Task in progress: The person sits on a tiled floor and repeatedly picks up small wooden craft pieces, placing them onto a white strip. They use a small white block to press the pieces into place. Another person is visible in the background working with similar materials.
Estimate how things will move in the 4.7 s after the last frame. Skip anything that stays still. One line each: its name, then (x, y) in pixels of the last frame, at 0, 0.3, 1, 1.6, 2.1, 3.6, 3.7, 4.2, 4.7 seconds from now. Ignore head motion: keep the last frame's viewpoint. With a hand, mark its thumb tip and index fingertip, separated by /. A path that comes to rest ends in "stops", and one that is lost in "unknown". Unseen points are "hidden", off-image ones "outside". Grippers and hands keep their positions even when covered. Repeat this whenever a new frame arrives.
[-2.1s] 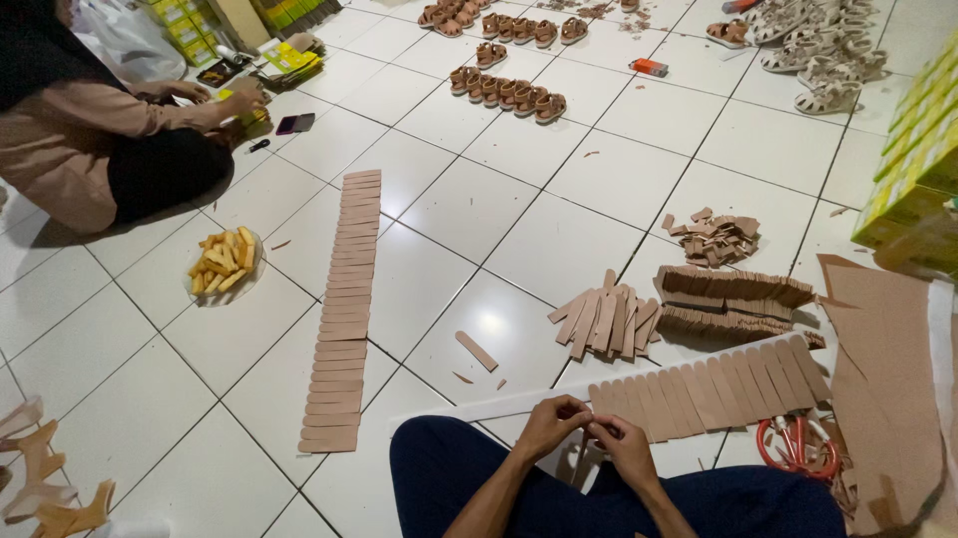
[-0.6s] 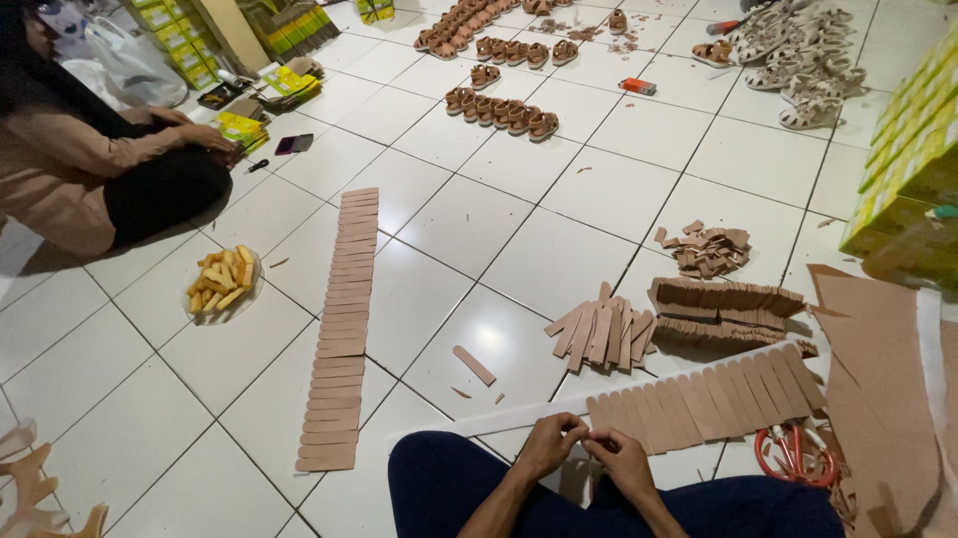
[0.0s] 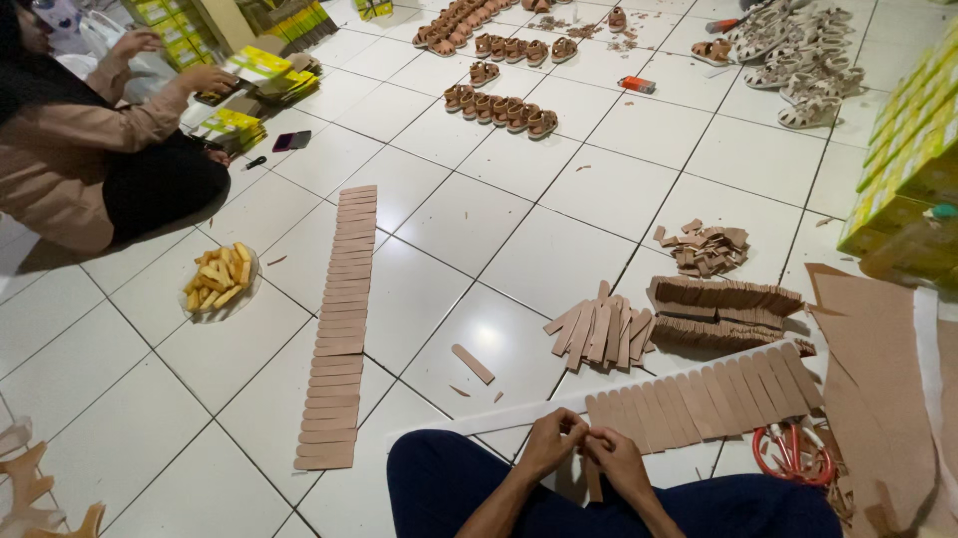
tan round-ended craft piece: (593, 472) (592, 468) (579, 461) (608, 466) (604, 471) (593, 444) (584, 441) stops

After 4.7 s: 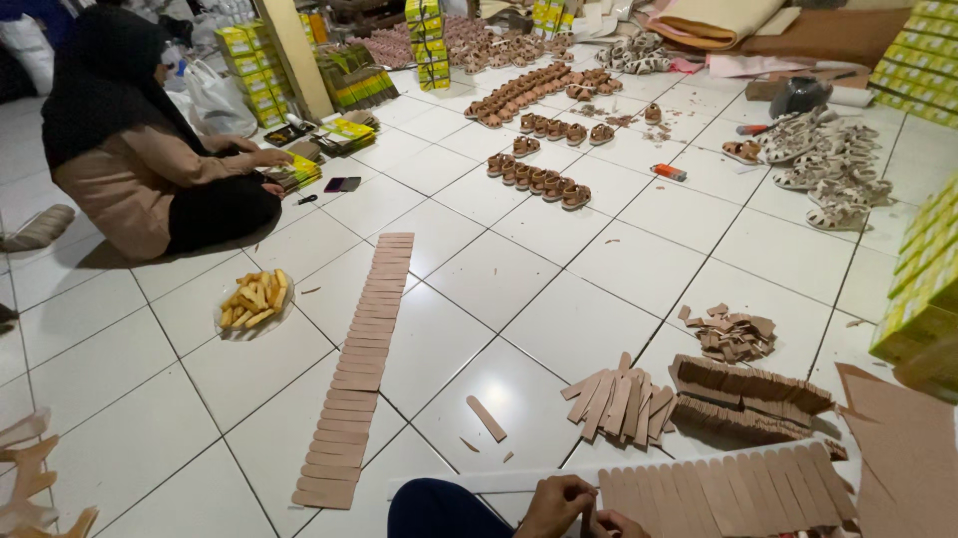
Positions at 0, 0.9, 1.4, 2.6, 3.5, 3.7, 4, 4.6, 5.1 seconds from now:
white tape strip with a row of tan pieces: (654, 490) (654, 490) (654, 490) (654, 490) (638, 487) (629, 492) stops
tan round-ended craft piece: (587, 517) outside outside outside (634, 519) (630, 527) (615, 517) (575, 516) (576, 516)
left hand: (590, 493)/(592, 491) (582, 494)/(577, 496) (580, 493)/(577, 492) (589, 505)/(585, 504) (557, 475)/(563, 454) (537, 473)/(544, 459) (556, 496)/(568, 475) (550, 487)/(561, 477) (553, 489)/(561, 482)
right hand: (582, 504)/(586, 505) (583, 527)/(581, 528) (582, 529)/(580, 533) (591, 520)/(588, 518) (628, 504)/(639, 488) (622, 500)/(629, 494) (608, 508)/(614, 502) (579, 516)/(584, 514) (581, 516)/(587, 516)

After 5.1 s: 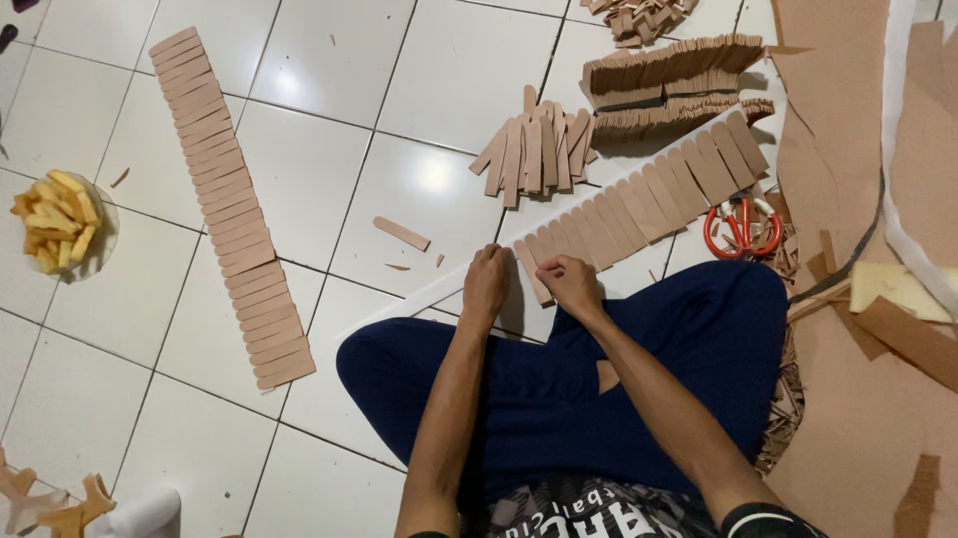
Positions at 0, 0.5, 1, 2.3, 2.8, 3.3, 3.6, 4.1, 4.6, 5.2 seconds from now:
white tape strip with a row of tan pieces: (569, 233) (570, 234) (574, 233) (577, 232) (574, 234) (574, 234) (574, 234) (567, 232) (569, 244) (564, 268)
tan round-ended craft piece: (401, 233) (401, 233) (401, 233) hidden (522, 279) (522, 278) (521, 278) (522, 276) hidden hidden
left hand: (504, 260)/(509, 252) (507, 271)/(518, 245) (468, 233)/(458, 221) (494, 257)/(495, 241) (498, 268)/(500, 263) (498, 271)/(501, 260) (498, 269)/(502, 258) (509, 262)/(515, 241) (501, 271)/(507, 248) (478, 266)/(478, 251)
right hand: (535, 270)/(541, 266) (536, 270)/(542, 266) (540, 268)/(551, 266) (542, 269)/(544, 265) (528, 272)/(533, 266) (528, 272)/(534, 267) (529, 272)/(535, 268) (526, 263)/(538, 264) (609, 210)/(613, 174) (570, 230)/(577, 195)

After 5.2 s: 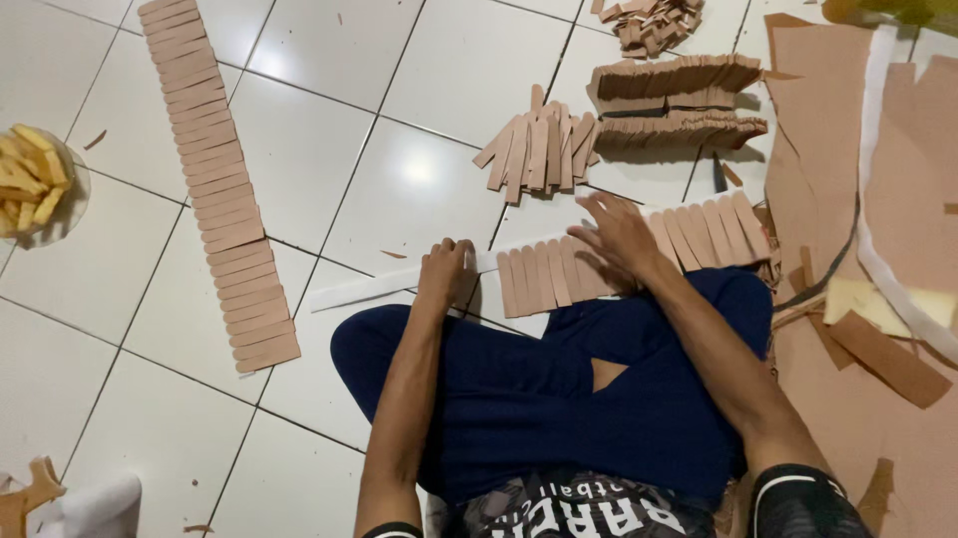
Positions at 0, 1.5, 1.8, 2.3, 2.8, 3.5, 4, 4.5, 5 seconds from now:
white tape strip with a row of tan pieces: (554, 269) (490, 282) (487, 293) (453, 291) (438, 291) (420, 295) (412, 294) (405, 294) (401, 290)
small off-white block: hidden hidden hidden hidden hidden hidden (526, 261) (526, 261) (567, 227)
left hand: (469, 262)/(469, 246) (410, 269)/(409, 261) (422, 275)/(418, 264) (398, 279)/(397, 280) (403, 275)/(390, 264) (475, 273)/(471, 257) (508, 284)/(504, 255) (500, 279)/(510, 268) (495, 268)/(504, 258)
right hand: (565, 231)/(573, 198) (544, 238)/(560, 207) (461, 206)/(479, 138) (479, 210)/(491, 139) (500, 215)/(512, 150) (492, 230)/(508, 194) (560, 270)/(582, 257) (584, 214)/(598, 216) (586, 217)/(592, 221)

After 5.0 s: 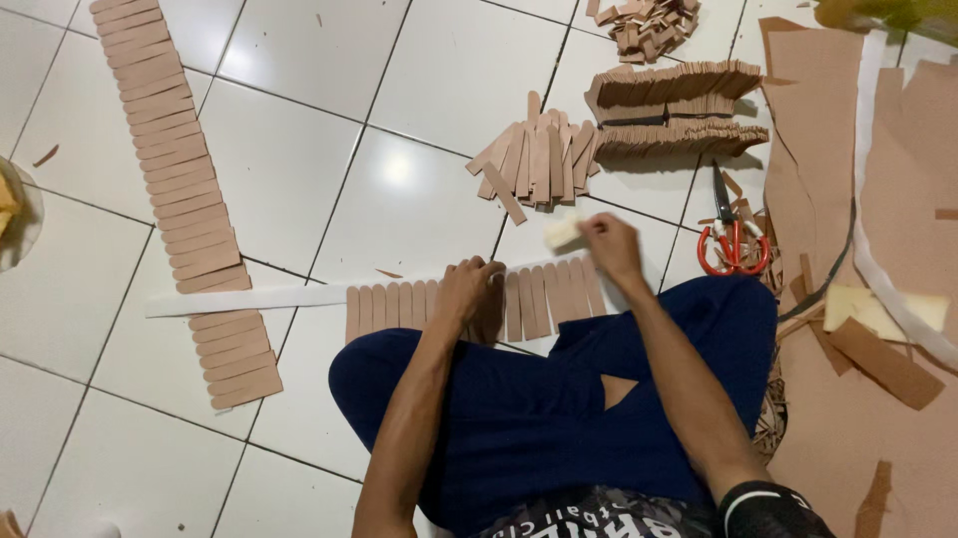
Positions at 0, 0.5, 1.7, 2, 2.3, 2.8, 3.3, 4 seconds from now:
white tape strip with a row of tan pieces: (392, 303) (386, 306) (427, 269) (423, 285) (421, 287) (425, 275) (510, 272) (550, 283)
small off-white block: (563, 235) (677, 183) stops
left hand: (489, 278)/(498, 267) (446, 270)/(436, 246) (467, 265)/(458, 245) (465, 293)/(455, 274) (460, 283)/(452, 272) (447, 280)/(428, 261) (455, 278)/(445, 262) (451, 288)/(448, 270)
right hand: (582, 224)/(587, 227) (512, 217)/(536, 148) (586, 244)/(606, 221) (578, 177)/(622, 128) (540, 220)/(578, 184) (601, 258)/(623, 231) (689, 213)/(715, 194) (476, 212)/(502, 150)

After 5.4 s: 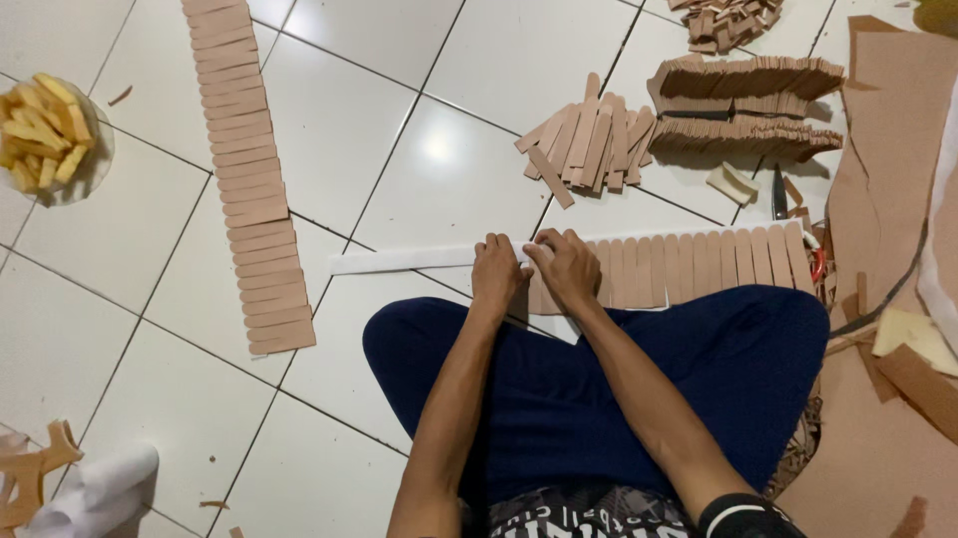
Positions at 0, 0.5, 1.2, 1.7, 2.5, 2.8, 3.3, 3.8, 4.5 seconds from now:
white tape strip with a row of tan pieces: (584, 265) (575, 266) (560, 264) (556, 259) (536, 258) (528, 265) (526, 267) (512, 265) (554, 273)
left hand: (530, 274)/(505, 248) (531, 263)/(521, 238) (513, 264)/(509, 246) (517, 271)/(516, 241) (512, 262)/(500, 232) (500, 259)/(495, 242) (509, 266)/(497, 243) (421, 253)/(407, 248) (427, 265)/(429, 254)
right hand: (526, 252)/(538, 246) (599, 262)/(612, 238) (537, 250)/(546, 247) (540, 233)/(549, 237) (636, 238)/(643, 224) (605, 272)/(621, 249) (603, 265)/(614, 248) (597, 265)/(612, 241) (452, 214)/(475, 153)

